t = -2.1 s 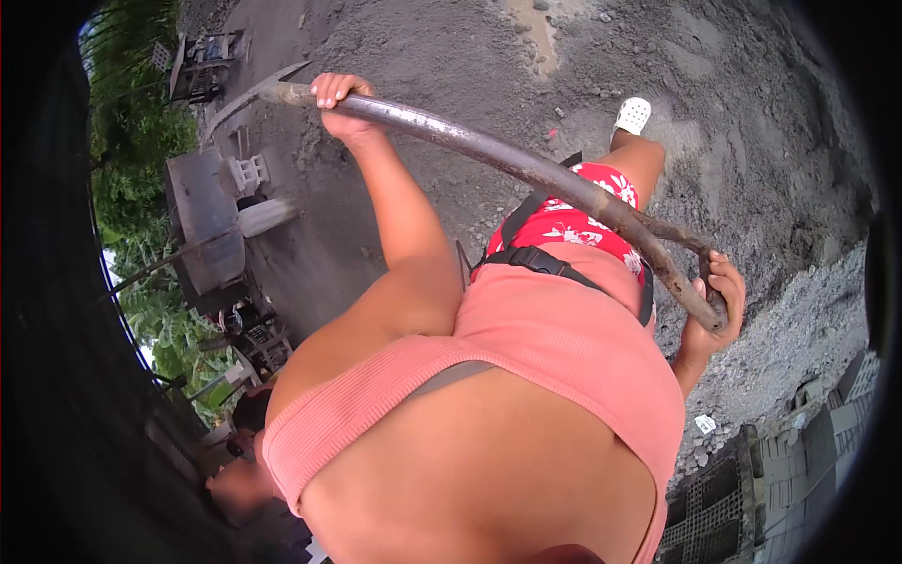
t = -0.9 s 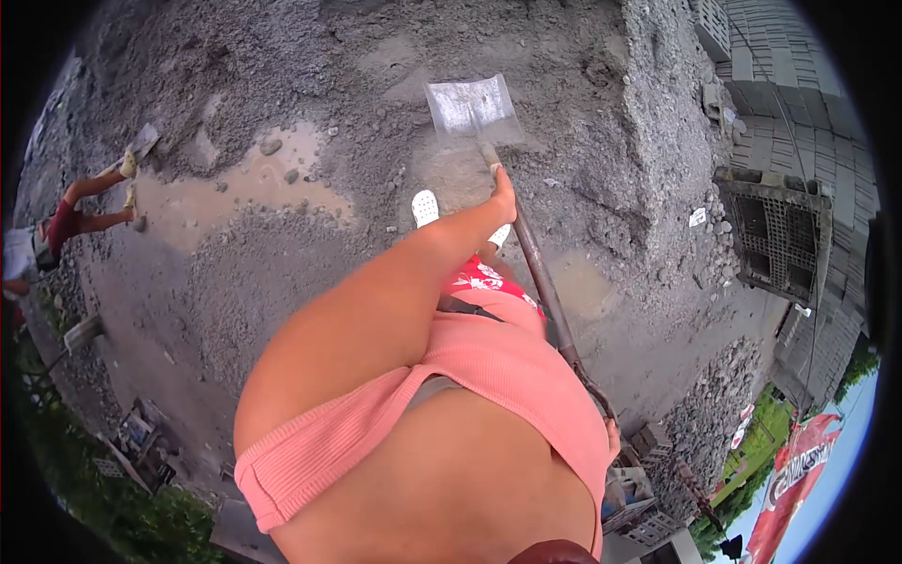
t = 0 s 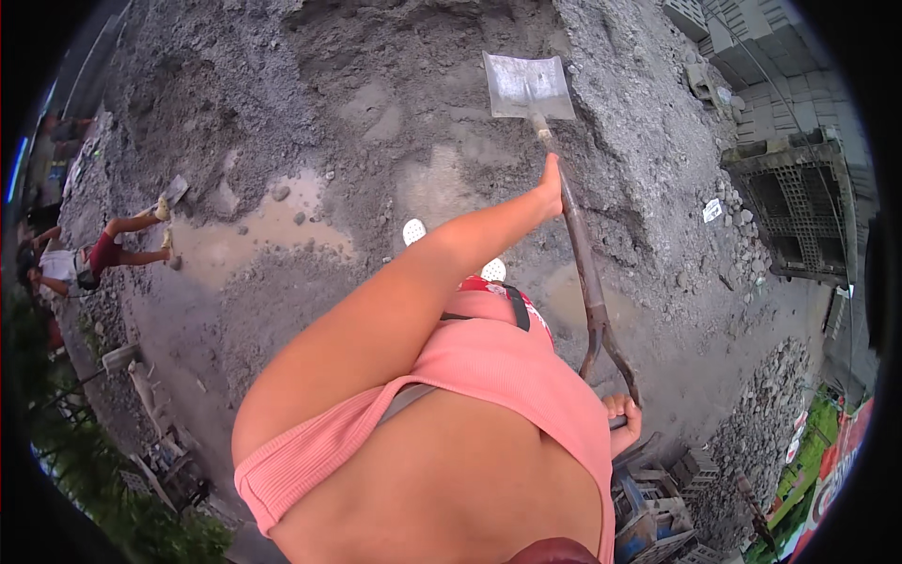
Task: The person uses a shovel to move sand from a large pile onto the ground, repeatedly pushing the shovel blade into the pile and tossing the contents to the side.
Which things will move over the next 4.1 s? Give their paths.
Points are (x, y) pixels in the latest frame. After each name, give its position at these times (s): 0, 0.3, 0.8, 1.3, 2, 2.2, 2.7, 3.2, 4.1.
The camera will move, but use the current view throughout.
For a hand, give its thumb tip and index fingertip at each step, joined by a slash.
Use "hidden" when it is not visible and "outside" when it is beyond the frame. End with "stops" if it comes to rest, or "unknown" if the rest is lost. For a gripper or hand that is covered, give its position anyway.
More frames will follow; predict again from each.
metal shovel with D-handle: (572, 216) (526, 166) (402, 98) (388, 106) (337, 97) (332, 98) (330, 114) (327, 99) (348, 76)
left hand: (553, 150)/(576, 170) (499, 116)/(528, 133) (405, 114)/(429, 128) (389, 123)/(402, 129) (364, 80)/(369, 97) (360, 71)/(365, 87) (342, 108)/(350, 118) (330, 69)/(337, 84) (375, 70)/(377, 85)
right hand: (635, 403)/(628, 415) (627, 343)/(625, 353) (449, 133)/(450, 136) (436, 133)/(427, 139) (389, 83)/(383, 97) (385, 72)/(381, 85) (372, 96)/(370, 104) (379, 90)/(375, 100) (398, 77)/(393, 92)

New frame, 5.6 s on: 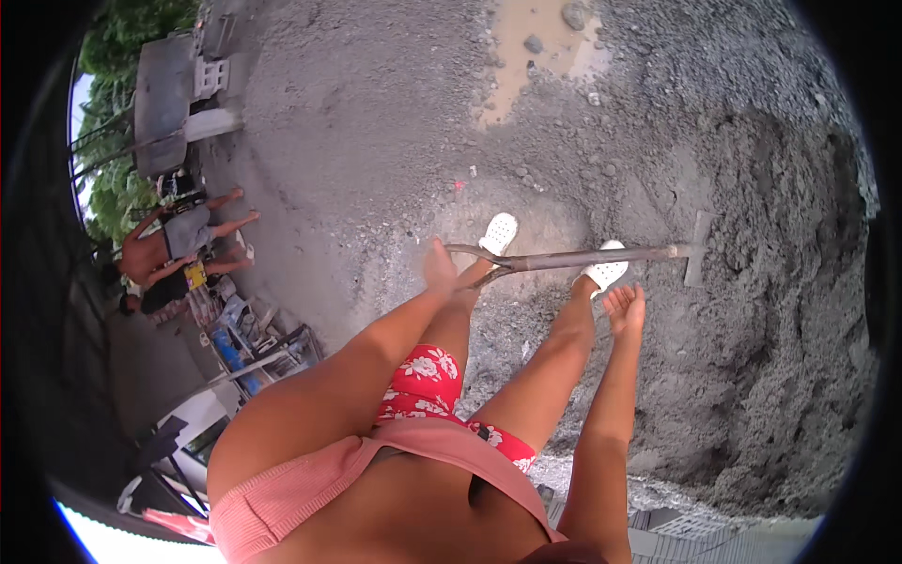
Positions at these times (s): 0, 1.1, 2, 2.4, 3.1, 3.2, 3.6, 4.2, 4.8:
metal shovel with D-handle: (585, 257) (490, 320) (311, 226) (375, 303) (408, 329) (396, 346) (389, 371) (404, 456) (392, 429)
left hand: (444, 240)/(458, 261) (380, 325)/(399, 342) (336, 338)/(347, 335) (295, 321)/(304, 324) (251, 296)/(263, 309) (233, 335)/(249, 343) (231, 389)/(245, 388) (391, 503)/(384, 475) (366, 463)/(363, 444)
right hand: (644, 288)/(627, 289) (564, 282)/(557, 290) (303, 200)/(306, 199) (455, 246)/(454, 250) (538, 296)/(536, 294) (529, 304)/(529, 301) (517, 306)/(516, 305) (411, 506)/(437, 496) (375, 439)/(388, 440)

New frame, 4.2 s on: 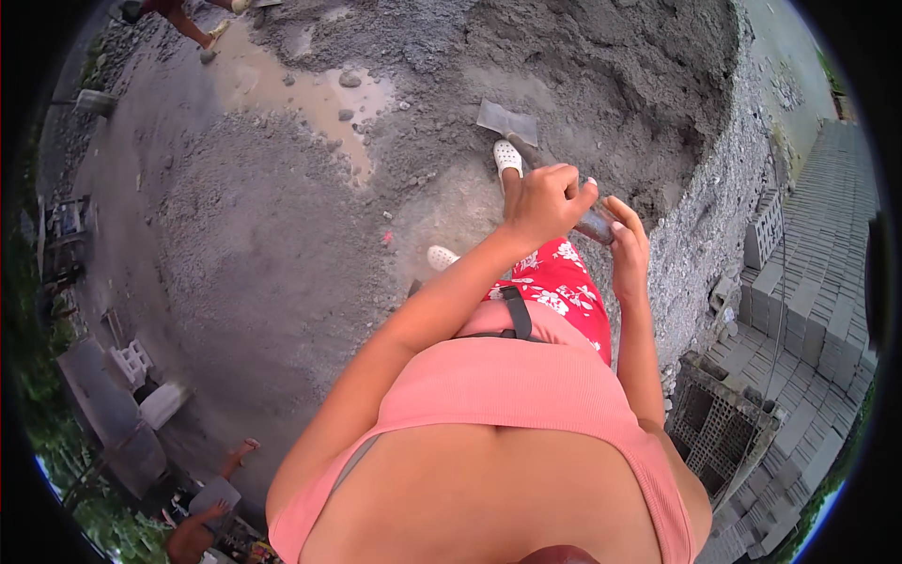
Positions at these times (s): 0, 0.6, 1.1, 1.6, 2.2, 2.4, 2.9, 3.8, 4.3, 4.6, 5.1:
metal shovel with D-handle: (543, 161) (513, 147) (504, 90) (495, 118) (498, 135) (483, 133) (459, 170) (491, 180) (492, 216) (452, 219) (301, 266)
left hand: (589, 184)/(562, 196) (537, 172)/(522, 188) (495, 128)/(483, 138) (473, 138)/(475, 146) (440, 155)/(456, 160) (436, 175)/(458, 186) (383, 262)/(402, 263) (451, 245)/(459, 253) (447, 326)/(464, 329) (456, 348)/(476, 343) (444, 335)/(458, 323)
right hand: (612, 221)/(605, 201) (530, 226)/(534, 210) (497, 165)/(502, 161) (478, 181)/(484, 179) (476, 187)/(480, 172) (467, 205)/(471, 186) (433, 211)/(431, 206) (493, 145)/(498, 146) (490, 173)/(492, 174) (438, 180)/(442, 182) (283, 279)/(281, 265)

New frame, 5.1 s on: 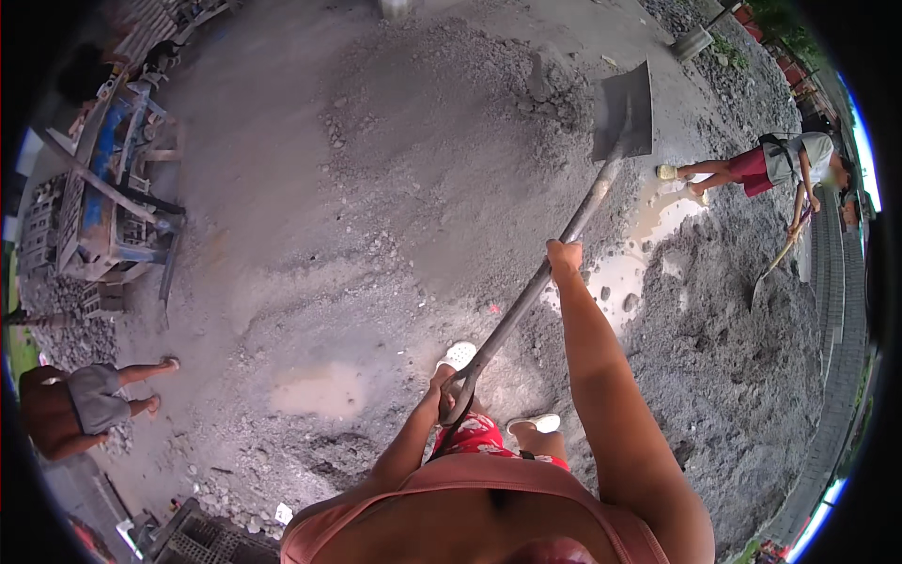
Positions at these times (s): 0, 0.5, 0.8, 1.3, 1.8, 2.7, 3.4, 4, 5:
metal shovel with D-handle: (550, 268) (522, 366) (565, 416) (553, 493) (556, 493) (584, 442) (652, 527) (620, 515) (519, 424)
left hand: (426, 377)/(442, 397) (384, 337)/(388, 358) (546, 325)/(531, 332) (608, 400)/(606, 395) (589, 374)/(567, 395) (642, 294)/(621, 318) (693, 467)/(679, 483) (634, 447)/(623, 464) (397, 348)/(398, 375)
right hand: (546, 246)/(557, 248) (561, 345)/(561, 347) (588, 432)/(588, 433) (539, 517)/(534, 517) (552, 512)/(546, 512) (594, 427)/(591, 427) (643, 528)/(641, 530) (619, 516)/(616, 520) (553, 421)/(551, 420)

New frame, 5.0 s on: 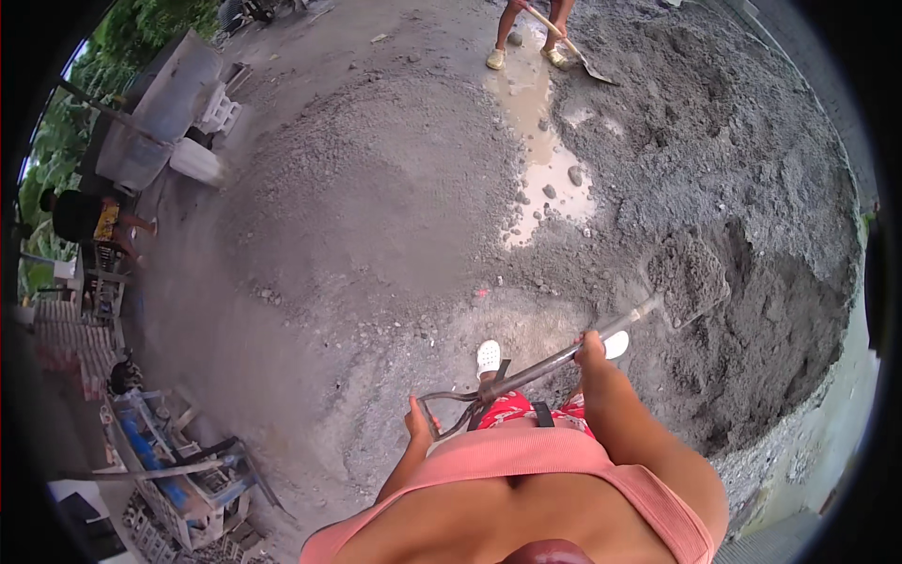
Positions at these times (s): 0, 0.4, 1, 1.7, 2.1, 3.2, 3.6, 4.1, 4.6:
metal shovel with D-handle: (552, 364) (471, 262) (540, 358) (621, 368) (628, 306) (680, 336) (623, 366) (538, 344) (487, 328)
left hand: (408, 396)/(429, 413) (410, 440)/(434, 445) (393, 337)/(413, 357) (535, 225)/(538, 258) (526, 256)/(542, 290) (601, 309)/(607, 330) (515, 333)/(516, 351) (416, 440)/(437, 451) (374, 461)/(400, 459)
right hand: (585, 332)/(583, 333) (469, 274)/(476, 274) (585, 336)/(584, 341) (638, 375)/(633, 380) (639, 290)/(635, 299) (689, 330)/(691, 334) (655, 355)/(656, 359) (546, 306)/(549, 306) (486, 294)/(490, 294)

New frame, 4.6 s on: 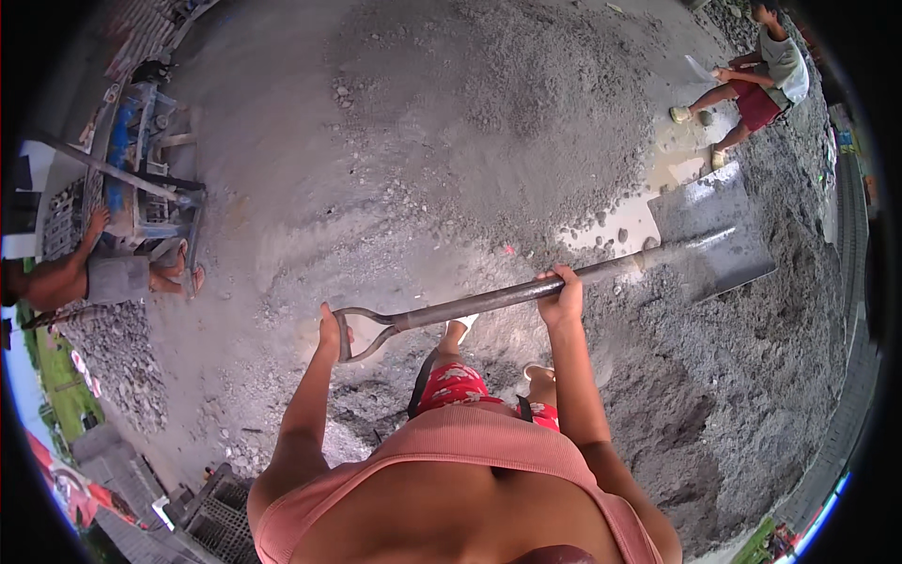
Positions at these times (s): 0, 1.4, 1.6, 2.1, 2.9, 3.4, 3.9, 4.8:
metal shovel with D-handle: (528, 290) (672, 412) (649, 408) (564, 348) (565, 195) (563, 248) (601, 358) (585, 433)
left hand: (324, 304)/(347, 321) (693, 343)/(683, 353) (645, 340)/(637, 349) (529, 266)/(517, 273) (442, 300)/(456, 323) (390, 234)/(398, 255) (646, 264)/(634, 256) (622, 436)/(604, 434)
right hand: (559, 268)/(562, 271) (667, 422)/(666, 425) (650, 421)/(649, 424) (574, 365)/(576, 367) (579, 174)/(585, 181) (594, 233)/(594, 237) (601, 385)/(601, 379) (549, 449)/(544, 442)

